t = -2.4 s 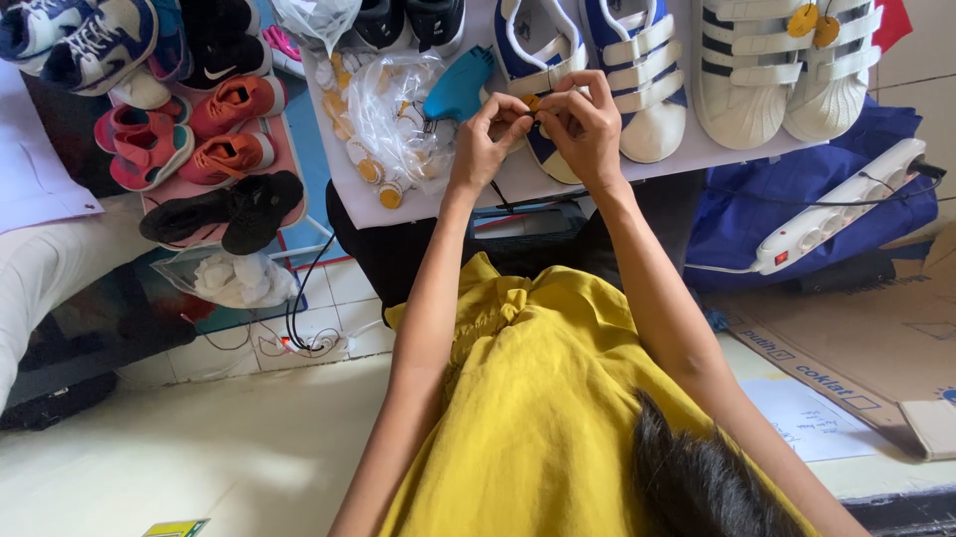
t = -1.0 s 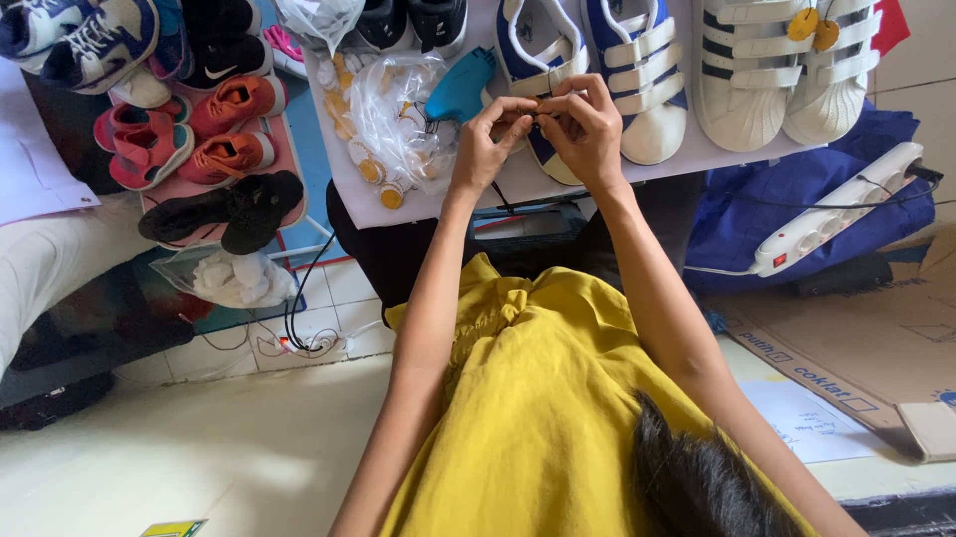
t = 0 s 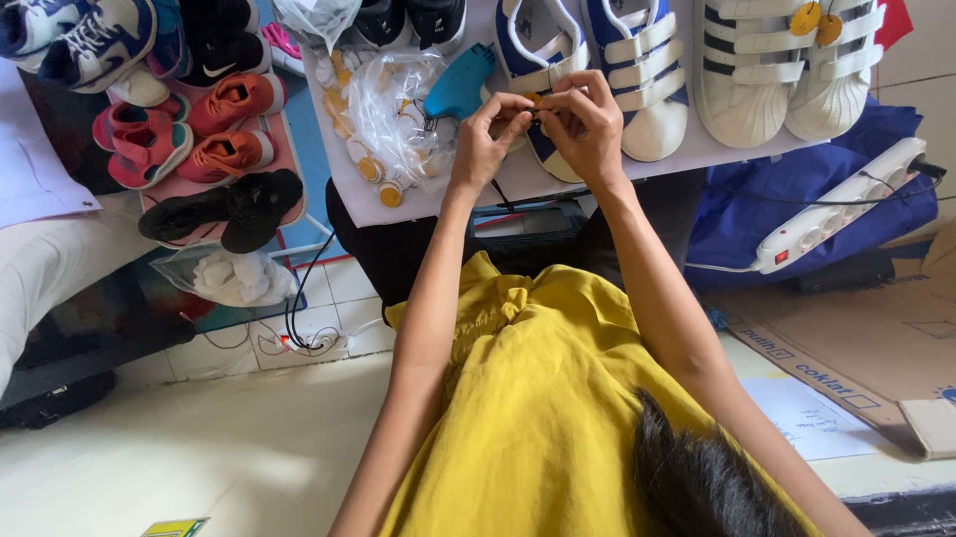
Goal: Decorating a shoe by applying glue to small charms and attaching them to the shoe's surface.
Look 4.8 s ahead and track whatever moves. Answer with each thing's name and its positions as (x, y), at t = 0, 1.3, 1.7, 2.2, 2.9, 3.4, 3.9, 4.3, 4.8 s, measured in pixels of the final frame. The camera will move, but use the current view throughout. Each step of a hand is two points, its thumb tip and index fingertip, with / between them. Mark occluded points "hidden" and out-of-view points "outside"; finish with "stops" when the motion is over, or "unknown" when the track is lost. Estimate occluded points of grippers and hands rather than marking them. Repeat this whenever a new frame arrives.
round yellow charm with thin black cord: (535, 101) (535, 106) (532, 110) (545, 113) (560, 115) (580, 108) (579, 103) (569, 79) (565, 71)
left hand: (535, 118)/(532, 109) (510, 104)/(517, 97) (505, 103)/(513, 101) (507, 105)/(507, 97) (512, 94)/(506, 91) (531, 70)/(531, 65) (543, 16)/(543, 12) outside outside
right hand: (539, 114)/(543, 106) (549, 100)/(555, 97) (540, 105)/(547, 101) (554, 113)/(555, 103) (564, 110)/(568, 100) (586, 103)/(592, 86) (580, 105)/(593, 84) (578, 85)/(587, 64) (574, 75)/(584, 58)

